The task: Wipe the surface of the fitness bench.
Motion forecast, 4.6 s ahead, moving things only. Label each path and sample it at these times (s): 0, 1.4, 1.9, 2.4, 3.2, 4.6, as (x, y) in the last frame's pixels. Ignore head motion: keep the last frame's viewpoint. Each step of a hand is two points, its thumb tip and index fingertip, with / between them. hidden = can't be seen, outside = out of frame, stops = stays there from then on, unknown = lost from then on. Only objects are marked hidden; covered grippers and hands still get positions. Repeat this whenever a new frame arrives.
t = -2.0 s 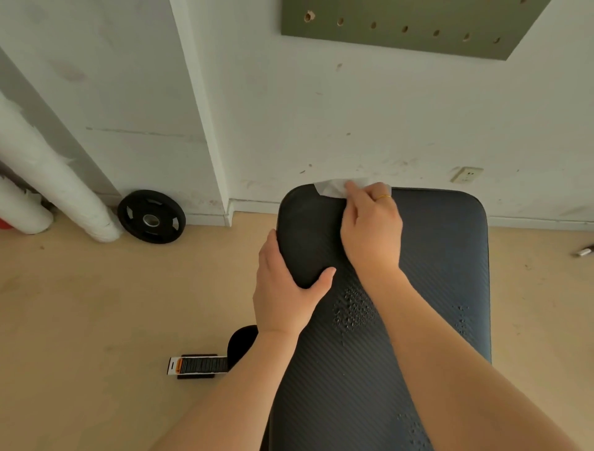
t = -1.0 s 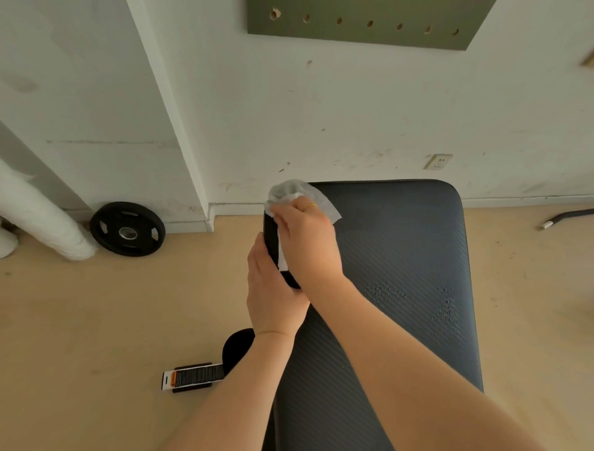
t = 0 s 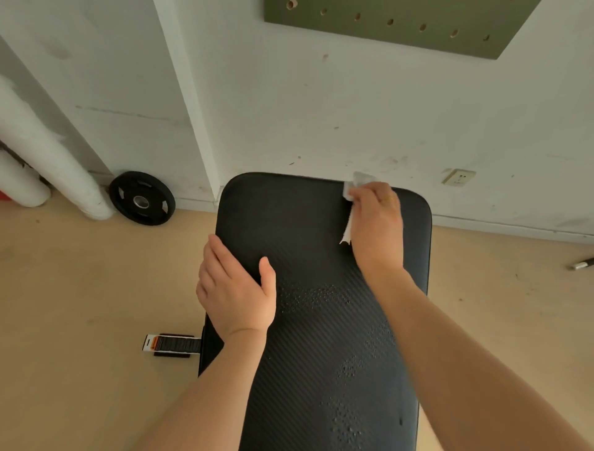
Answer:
white cleaning wipe: (359, 193) (394, 210) (412, 226) (396, 234) (322, 222) (316, 244)
left hand: (262, 257)/(215, 238) (260, 259)/(212, 236) (262, 257)/(214, 234) (265, 274)/(206, 241) (206, 273)/(208, 249) (228, 318)/(211, 286)
right hand: (354, 203)/(349, 195) (377, 214)/(370, 218) (408, 245)/(398, 233) (388, 247)/(381, 238) (311, 247)/(306, 224) (320, 270)/(308, 249)

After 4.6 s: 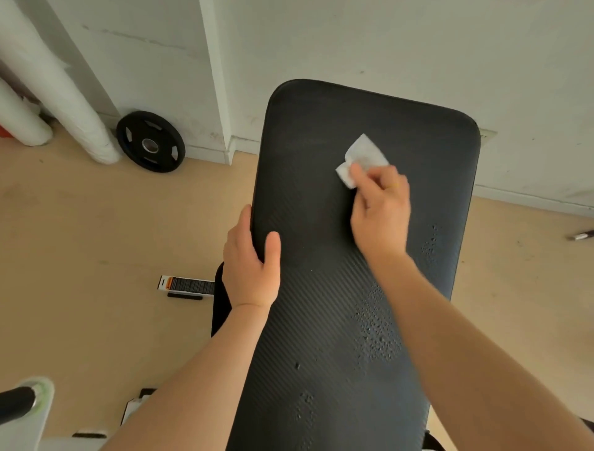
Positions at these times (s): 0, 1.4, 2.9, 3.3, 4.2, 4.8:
white cleaning wipe: (363, 162) (356, 224) (426, 248) (426, 283) (352, 271) (267, 275)
left hand: (273, 229)/(252, 203) (248, 228)/(245, 220) (244, 225)/(242, 228) (245, 225)/(245, 229) (233, 247)/(254, 241) (198, 267)/(251, 265)
right hand: (366, 188)/(353, 169) (308, 283)/(339, 225) (391, 286)/(405, 247) (389, 316)/(402, 274) (321, 313)/(340, 268) (231, 307)/(249, 260)

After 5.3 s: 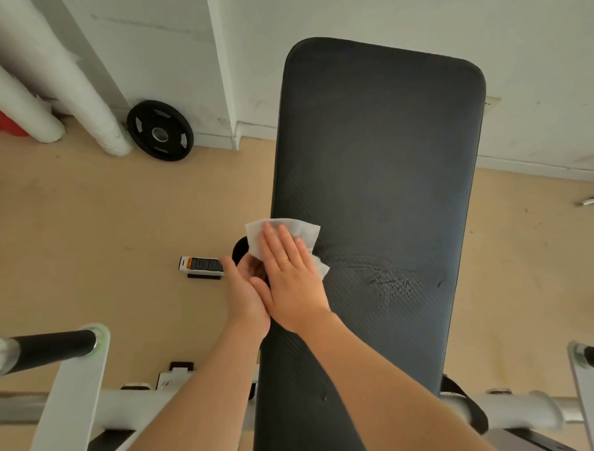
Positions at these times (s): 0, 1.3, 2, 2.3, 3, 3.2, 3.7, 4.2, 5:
white cleaning wipe: (284, 242) (344, 257) (396, 252) (442, 260) (367, 265) (291, 277) (307, 267) (373, 248) (382, 261)
left hand: (229, 249)/(271, 238) (254, 243)/(266, 253) (253, 243)/(262, 250) (253, 243)/(264, 245) (254, 273)/(272, 259) (237, 281)/(280, 271) (219, 282)/(272, 276) (237, 293)/(264, 280) (267, 290)/(263, 295)
right hand: (255, 265)/(270, 231) (317, 290)/(326, 250) (371, 293)/(382, 250) (413, 285)/(437, 253) (326, 298)/(353, 258) (258, 310)/(276, 269) (273, 308)/(291, 262) (337, 279)/(359, 240) (346, 299)/(368, 258)

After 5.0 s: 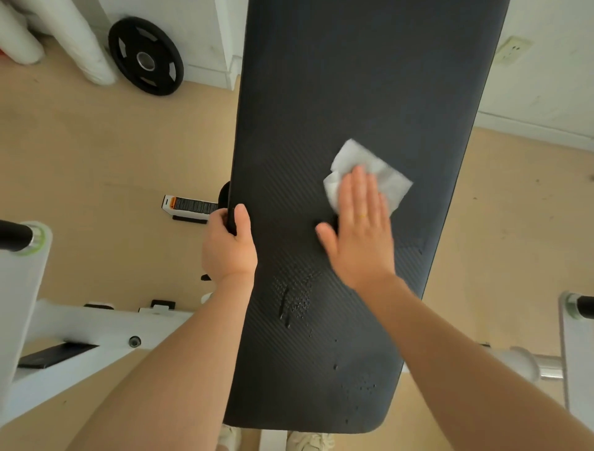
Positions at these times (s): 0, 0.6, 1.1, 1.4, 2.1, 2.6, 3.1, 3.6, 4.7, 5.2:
white cleaning wipe: (366, 179) (419, 184) (409, 204) (422, 207) (399, 243) (382, 259) (266, 249) (251, 282) (406, 254) (397, 269)
left hand: (233, 205)/(231, 216) (249, 224)/(218, 208) (258, 218)/(218, 214) (262, 217)/(220, 215) (248, 218)/(215, 210) (218, 257)/(225, 237) (177, 258)/(229, 252) (198, 252)/(237, 252) (269, 282)/(227, 262) (300, 279)/(229, 263)
right hand: (320, 220)/(350, 178) (375, 219)/(404, 179) (375, 241)/(394, 202) (382, 240)/(409, 205) (362, 277)/(386, 241) (334, 282)/(371, 250) (231, 284)/(258, 241) (213, 325)/(235, 281) (363, 284)/(400, 253) (360, 300)/(384, 264)

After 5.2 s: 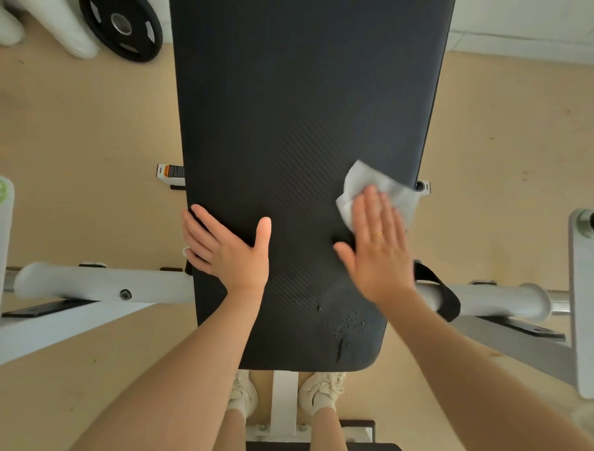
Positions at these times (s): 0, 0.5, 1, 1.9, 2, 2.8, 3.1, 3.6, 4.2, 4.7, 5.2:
white cleaning wipe: (376, 197) (343, 267) (289, 238) (225, 275) (281, 251) (381, 235) (292, 292) (376, 248) (372, 265) (314, 275) (224, 341)
left hand: (263, 211)/(195, 205) (256, 211)/(194, 203) (191, 233)/(187, 208) (160, 254)/(194, 243) (177, 256)/(196, 238) (244, 258)/(187, 253) (273, 269)/(191, 254) (279, 267)/(192, 253) (275, 269)/(193, 253) (190, 275)/(196, 254) (177, 301)/(204, 289)
right hand: (336, 234)/(362, 194) (310, 302)/(326, 258) (245, 276)/(273, 235) (202, 311)/(215, 267) (247, 286)/(273, 247) (339, 265)/(376, 233) (269, 334)/(274, 289) (347, 284)/(369, 244) (343, 301)/(360, 264) (283, 310)/(304, 272) (206, 381)/(211, 340)

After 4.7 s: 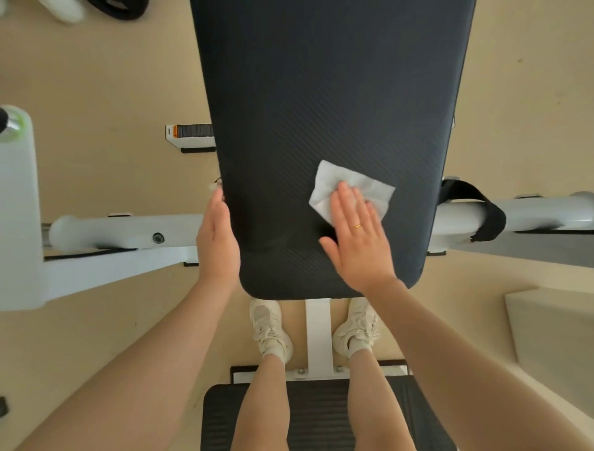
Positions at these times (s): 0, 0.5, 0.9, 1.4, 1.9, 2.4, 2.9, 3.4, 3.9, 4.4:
white cleaning wipe: (350, 192) (261, 276) (325, 211) (391, 220) (361, 259) (390, 263) (420, 206) (303, 271) (429, 133) (307, 168)
left hand: (222, 199)/(224, 182) (212, 227)/(236, 218) (235, 230)/(235, 209) (288, 246)/(256, 207) (284, 305)/(300, 236) (323, 288)/(337, 212) (323, 292)/(333, 212) (276, 258)/(301, 210) (278, 277)/(270, 194) (231, 220)/(224, 159)
right hand: (320, 231)/(338, 192) (248, 313)/(248, 277) (289, 252)/(313, 212) (354, 254)/(379, 218) (336, 295)/(346, 254) (355, 298)/(370, 262) (386, 245)/(411, 213) (273, 309)/(281, 269) (380, 171)/(421, 139) (312, 182)/(295, 170)

